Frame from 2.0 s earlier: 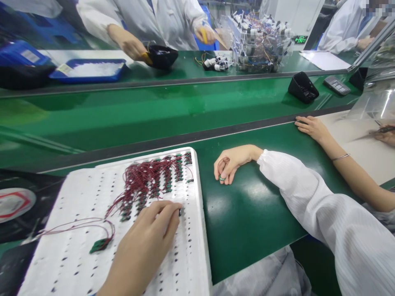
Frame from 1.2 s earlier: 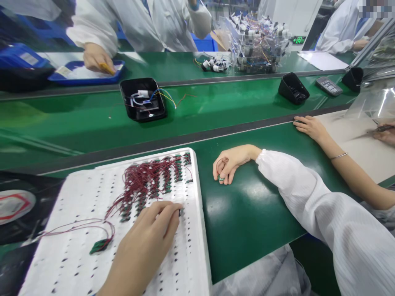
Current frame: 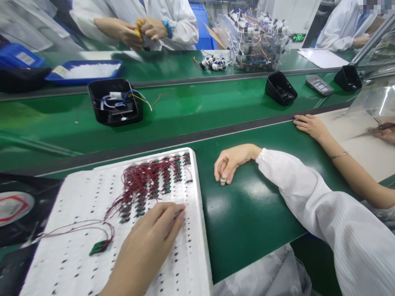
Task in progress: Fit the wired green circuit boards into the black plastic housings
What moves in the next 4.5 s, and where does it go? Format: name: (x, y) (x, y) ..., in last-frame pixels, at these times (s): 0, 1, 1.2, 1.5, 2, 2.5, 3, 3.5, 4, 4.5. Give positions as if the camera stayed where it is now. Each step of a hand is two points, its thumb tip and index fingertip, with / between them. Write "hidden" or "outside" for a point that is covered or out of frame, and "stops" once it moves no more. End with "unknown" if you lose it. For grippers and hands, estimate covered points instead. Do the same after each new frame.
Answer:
empty black plastic housing: (281, 88) (266, 92) (264, 92) (261, 93) (241, 130) (256, 182) stops
black housing with white pump and coloured wires: hidden hidden hidden hidden hidden hidden outside (58, 84) (171, 216) (236, 262)
green circuit board with red wires: (223, 180) hidden hidden hidden hidden (243, 214) (259, 231) (261, 232) (270, 222) (277, 224)
left hand: (182, 214)/(182, 211) (180, 219)/(183, 211) (181, 216)/(183, 211) (180, 211)/(186, 214) (202, 246)/(212, 222) (207, 274)/(222, 253) (119, 127)/(96, 91) (106, 120)/(109, 117) (148, 264)/(171, 267) outside

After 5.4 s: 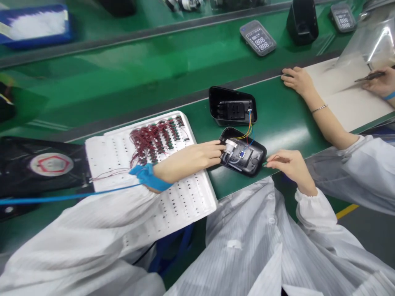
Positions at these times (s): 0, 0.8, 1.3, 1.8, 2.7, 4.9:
black housing with white pump and coloured wires: (242, 152) (230, 152) (230, 152) (232, 147) (237, 142) (361, 87)
green circuit board with red wires: (265, 164) (243, 178) (243, 170) (245, 168) (246, 166) hidden
left hand: (217, 157)/(219, 169) (246, 182)/(250, 187) (244, 175)/(249, 180) (245, 180)/(246, 178) (244, 178)/(248, 180) (175, 197)/(177, 178)
right hand: (264, 163)/(267, 165) (250, 180)/(241, 179) (248, 174)/(243, 173) (256, 162)/(244, 168) (251, 157)/(245, 160) (258, 143)/(258, 130)

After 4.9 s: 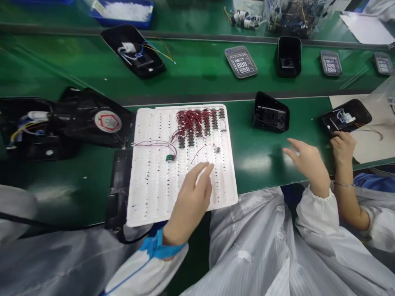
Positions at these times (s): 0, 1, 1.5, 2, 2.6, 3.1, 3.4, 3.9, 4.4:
green circuit board with red wires: (217, 149) (265, 153) (281, 143) (280, 120) (276, 121) (277, 120) (280, 118) stops
left hand: (207, 179)/(217, 161) (262, 156)/(258, 161) (283, 141)/(280, 147) (275, 123)/(280, 124) (267, 114)/(269, 119) (265, 116)/(268, 121) stops
right hand: (285, 151)/(286, 140) (268, 157)/(264, 154) (278, 146)/(272, 148) (282, 122)/(278, 120) (280, 120)/(276, 124) (282, 120)/(277, 124) stops

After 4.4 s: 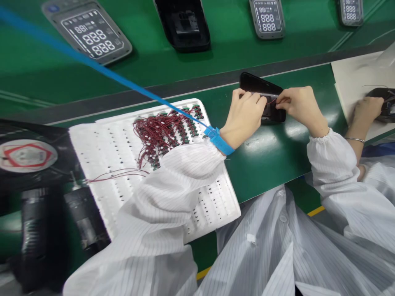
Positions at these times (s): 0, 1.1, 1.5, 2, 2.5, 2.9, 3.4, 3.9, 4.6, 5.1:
empty black plastic housing: (264, 98) (264, 102) (264, 104) (265, 100) (266, 97) (279, 100) (278, 105) (278, 115) outside outside
empty black plastic housing: (183, 22) (183, 22) (136, 7) outside (188, 182) (220, 179) (230, 166) (257, 165) (276, 148) (285, 150)
green circuit board with red wires: (275, 103) (277, 108) (278, 109) (277, 109) (281, 108) (292, 116) (291, 126) hidden hidden hidden
left hand: (259, 107)/(264, 108) (263, 90)/(268, 76) (194, 44)/(173, 36) (101, 44)/(108, 24) (153, 251)/(163, 237) (190, 221)/(207, 207) (198, 205)/(222, 192) (218, 188)/(241, 187) (184, 177)/(180, 167) (151, 188)/(154, 180)

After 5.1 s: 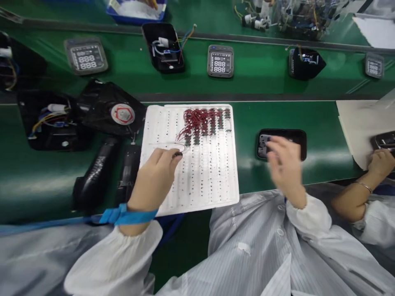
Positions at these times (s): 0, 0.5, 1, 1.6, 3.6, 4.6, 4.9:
small bunch of wired green circuit boards: (178, 154) (187, 165) (168, 162) (254, 146) hidden hidden hidden
left hand: (180, 155)/(182, 153) (172, 170)/(180, 170) (173, 164)/(177, 164) (254, 150)/(248, 150) unknown
right hand: (268, 155)/(262, 145) (186, 170)/(184, 167) (177, 172)/(171, 164) (256, 146)/(252, 153) (266, 139)/(266, 140) (302, 153)/(297, 147) (300, 152)/(293, 147)

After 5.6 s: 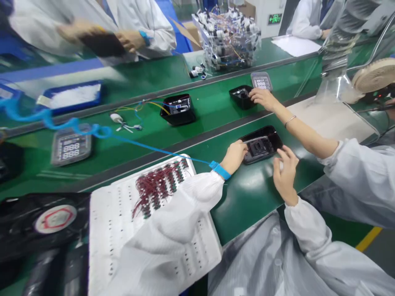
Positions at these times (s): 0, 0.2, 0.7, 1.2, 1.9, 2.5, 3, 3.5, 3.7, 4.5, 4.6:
empty black plastic housing: (262, 145) (269, 136) (282, 123) (349, 125) (349, 125) (349, 125) (349, 125) (349, 125) (349, 125) hidden hidden
small bunch of wired green circuit boards: hidden hidden hidden (152, 241) (161, 234) (226, 180) (217, 173) (218, 172) (219, 177) (115, 218) (122, 205)
left hand: (246, 151)/(248, 153) (253, 143)/(254, 144) (265, 131)/(269, 126) (157, 198)/(161, 185) (162, 231)/(165, 233) (224, 181)/(228, 183) (218, 176)/(219, 175) (218, 176)/(220, 178) (217, 180)/(220, 183) (111, 215)/(115, 218) (116, 201)/(121, 204)
right hand: (275, 159)/(273, 150) (269, 170)/(262, 165) (264, 169)/(256, 169) (263, 170)/(258, 170) (256, 175)/(252, 176) (223, 185)/(223, 178) (219, 173)/(217, 171) (229, 143)/(232, 149) (242, 127)/(246, 134) (233, 146)/(239, 148) (233, 147)/(239, 149)

